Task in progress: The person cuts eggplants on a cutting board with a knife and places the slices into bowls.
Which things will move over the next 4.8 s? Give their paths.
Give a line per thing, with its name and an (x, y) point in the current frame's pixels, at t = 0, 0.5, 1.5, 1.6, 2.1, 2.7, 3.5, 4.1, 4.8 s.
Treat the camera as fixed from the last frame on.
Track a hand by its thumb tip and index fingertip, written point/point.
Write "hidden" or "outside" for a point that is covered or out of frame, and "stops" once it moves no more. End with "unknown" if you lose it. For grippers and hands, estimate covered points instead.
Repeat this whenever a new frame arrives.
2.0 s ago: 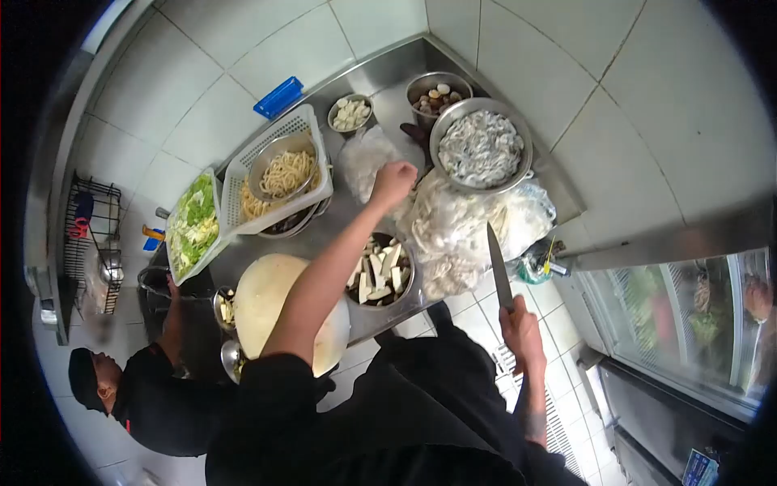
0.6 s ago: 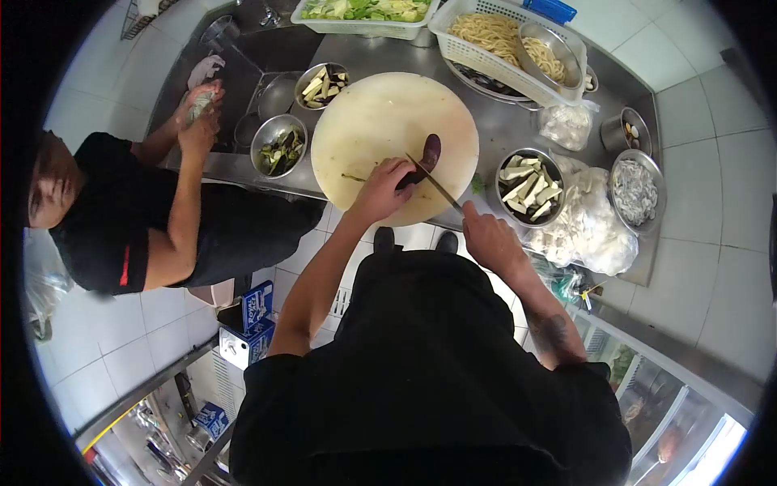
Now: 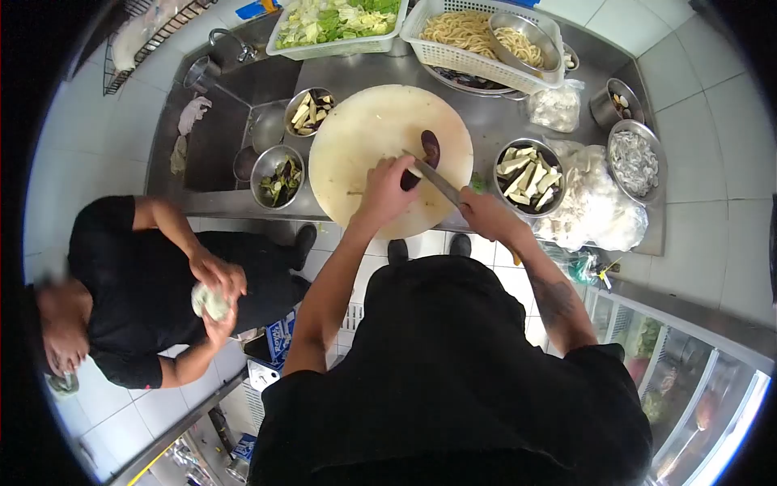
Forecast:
orange-handled kitchen knife: (449, 192) (435, 198) (422, 223) (421, 226) (406, 231) (381, 222) (435, 236) (433, 226) (425, 233)
purple eggplant: (412, 177) (381, 194) (367, 211) (367, 211) (366, 213) (360, 220) (345, 218) (366, 223) (371, 220)
left hand: (409, 189)/(409, 165) (383, 206)/(377, 187) (356, 221)/(357, 207) (355, 220)/(357, 208) (356, 220)/(357, 210) (361, 227)/(366, 203) (338, 209)/(339, 193) (373, 230)/(365, 214) (374, 230)/(374, 217)
right hand: (463, 207)/(467, 202) (456, 219)/(458, 210) (438, 230)/(429, 214) (437, 234)/(428, 216) (416, 236)/(407, 223) (408, 234)/(404, 222) (464, 250)/(454, 233) (451, 239)/(444, 219) (442, 243)/(431, 224)

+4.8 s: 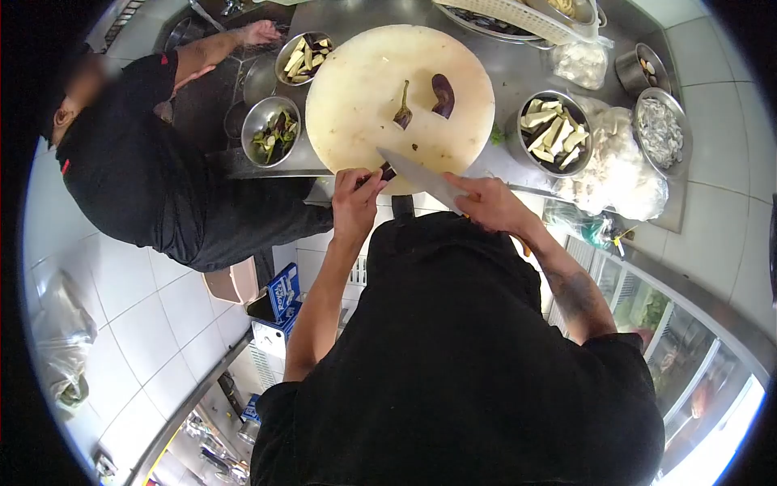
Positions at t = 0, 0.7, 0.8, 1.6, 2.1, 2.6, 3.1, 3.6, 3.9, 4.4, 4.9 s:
orange-handled kitchen knife: (442, 190) (434, 174) (430, 172) (403, 181) (403, 179) (520, 176) (601, 221) (622, 221) (628, 211) (631, 174) (565, 155)
purple eggplant: (379, 175) (395, 159) (393, 158) (385, 164) (392, 169) (395, 142) (532, 104) (529, 131) (529, 131) (529, 131) hidden
rounded eggplant end piece: (443, 95) (443, 95) (443, 95) (443, 95) (443, 95) (443, 95) (443, 95) (443, 95) (443, 95) (441, 92) (407, 125)
left hand: (383, 186)/(382, 172) (389, 175)/(387, 160) (390, 171)/(385, 159) (386, 184)/(389, 161) (386, 180)/(384, 165) (397, 141)/(391, 128) (575, 121)/(573, 108) (578, 119)/(584, 104) (583, 111)/(582, 94) (446, 99)/(424, 84) (419, 142)/(400, 122)
right hand: (462, 202)/(448, 180) (452, 192)/(440, 167) (454, 190)/(441, 164) (441, 206)/(423, 176) (435, 202)/(415, 175) (528, 212)/(529, 186) (596, 244)/(604, 230) (618, 240)/(624, 228) (624, 232)/(629, 221) (631, 198)/(636, 181) (573, 186)/(576, 159)

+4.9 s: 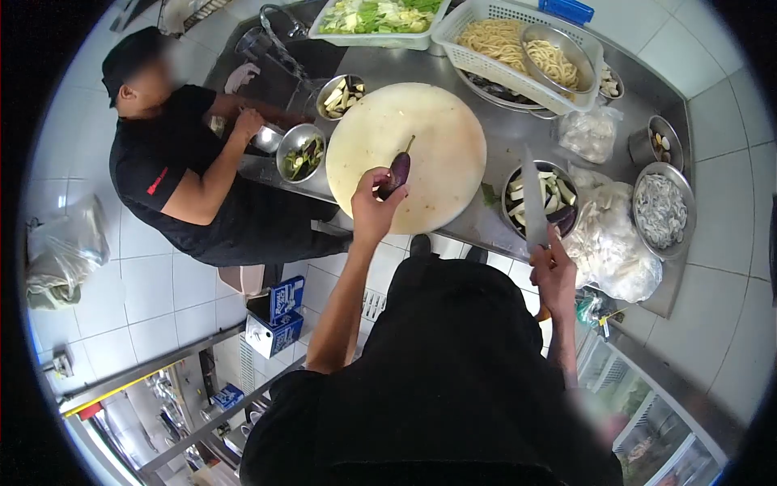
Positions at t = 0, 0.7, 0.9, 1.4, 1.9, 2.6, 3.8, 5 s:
orange-handled kitchen knife: (535, 221) (428, 216) (419, 215) (410, 217) (411, 208) (409, 235) (465, 219) (450, 206)
rounded eggplant end piece: (396, 174) (397, 202) (396, 201) (401, 206) (391, 210) (393, 209) (419, 184) (434, 172)
left hand: (402, 189)/(388, 170) (389, 197)/(386, 188) (387, 203)/(384, 192) (390, 206)/(388, 192) (378, 216)/(378, 206) (378, 217)/(380, 208) (412, 190)/(422, 177) (425, 171)/(417, 166)
right hand: (537, 251)/(548, 226) (453, 246)/(445, 216) (442, 245)/(433, 212) (440, 253)/(427, 217) (426, 231)/(423, 207) (424, 258)/(428, 251) (471, 250)/(478, 250) (465, 236)/(469, 229)

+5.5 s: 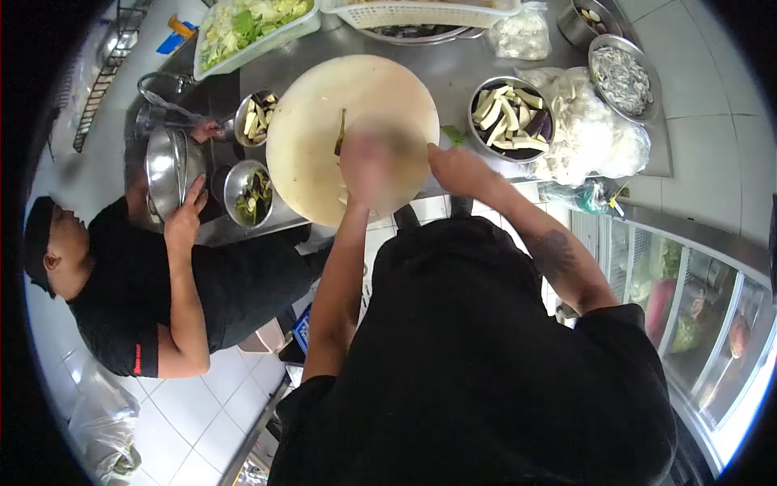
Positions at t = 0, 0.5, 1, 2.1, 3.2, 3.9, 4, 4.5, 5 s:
orange-handled kitchen knife: (424, 148) (427, 157) (421, 171) (391, 150) (443, 156) (508, 166) (498, 183) (419, 205) (428, 194)
rounded eggplant end piece: (375, 149) (357, 158) (362, 147) (362, 172) (319, 209) (353, 190) (362, 183) (359, 161) (372, 187)
left hand: (386, 146)/(371, 139) (353, 168)/(347, 157) (367, 163)/(363, 153) (365, 190)/(358, 183) (307, 202)/(310, 199) (358, 199)/(348, 193) (361, 196)/(352, 184) (361, 186)/(358, 178) (371, 196)/(375, 184)
right hand: (435, 165)/(438, 158) (452, 183)/(459, 175) (458, 200)/(457, 186) (419, 173)/(424, 166) (463, 183)/(470, 179) (518, 203)/(527, 204) (508, 211)/(513, 202) (463, 245)/(443, 214) (464, 232)/(447, 202)

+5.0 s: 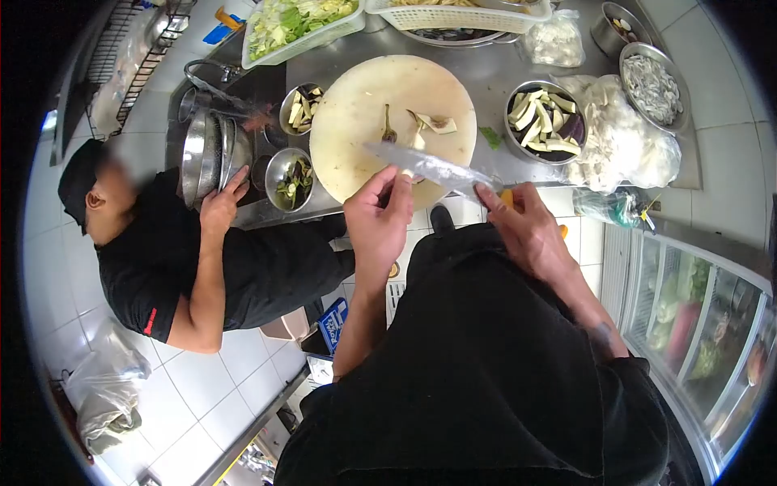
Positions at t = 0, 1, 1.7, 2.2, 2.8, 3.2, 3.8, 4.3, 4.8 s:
orange-handled kitchen knife: (461, 181) (436, 163) (469, 153) (496, 193) (482, 124) (436, 144) (432, 192) (331, 197) (395, 114)
rounded eggplant end piece: (408, 170) (409, 173) (336, 224) (527, 92) hidden hidden hidden hidden hidden
eggplant stem cap: (388, 131) (388, 131) (388, 131) (388, 131) (388, 131) (381, 139) (384, 128) (273, 168) hidden
left hand: (407, 178)/(411, 168) (405, 191)/(402, 174) (310, 214)/(328, 209) (535, 105)/(530, 109) (416, 187)/(373, 137) (403, 142)/(364, 115) (408, 139)/(388, 125) (284, 162)/(285, 164) (282, 153)/(283, 150)
right hand: (494, 222)/(478, 189) (464, 207)/(452, 173) (481, 157)/(473, 140) (501, 191)/(497, 166) (509, 158)/(502, 130) (472, 164)/(453, 142) (434, 193)/(428, 171) (343, 199)/(330, 180) (407, 148)/(396, 123)

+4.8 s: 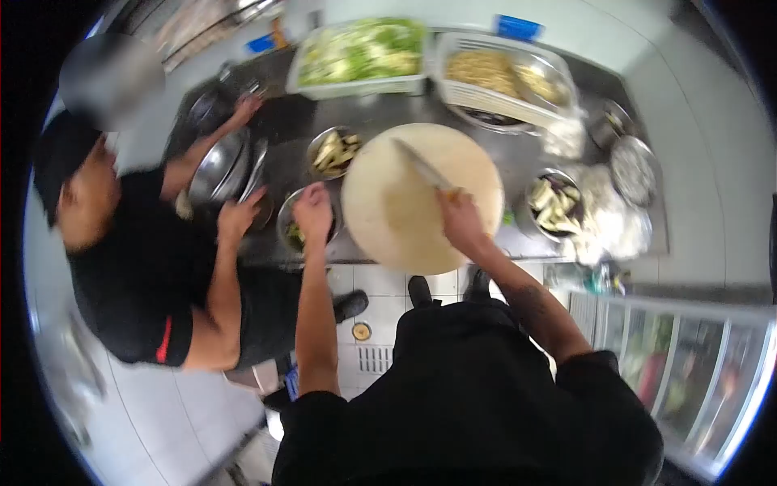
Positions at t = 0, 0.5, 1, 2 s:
small steel bowl of eggplant strips: (334, 153) (328, 152) (309, 128) (549, 196)
left hand: (320, 191)/(319, 188) (313, 155)/(313, 155) (291, 145)/(285, 141) (537, 178)/(526, 183)
right hand: (445, 213)/(439, 189) (549, 268)/(547, 264) (566, 201)/(577, 183) (573, 181)/(570, 171)

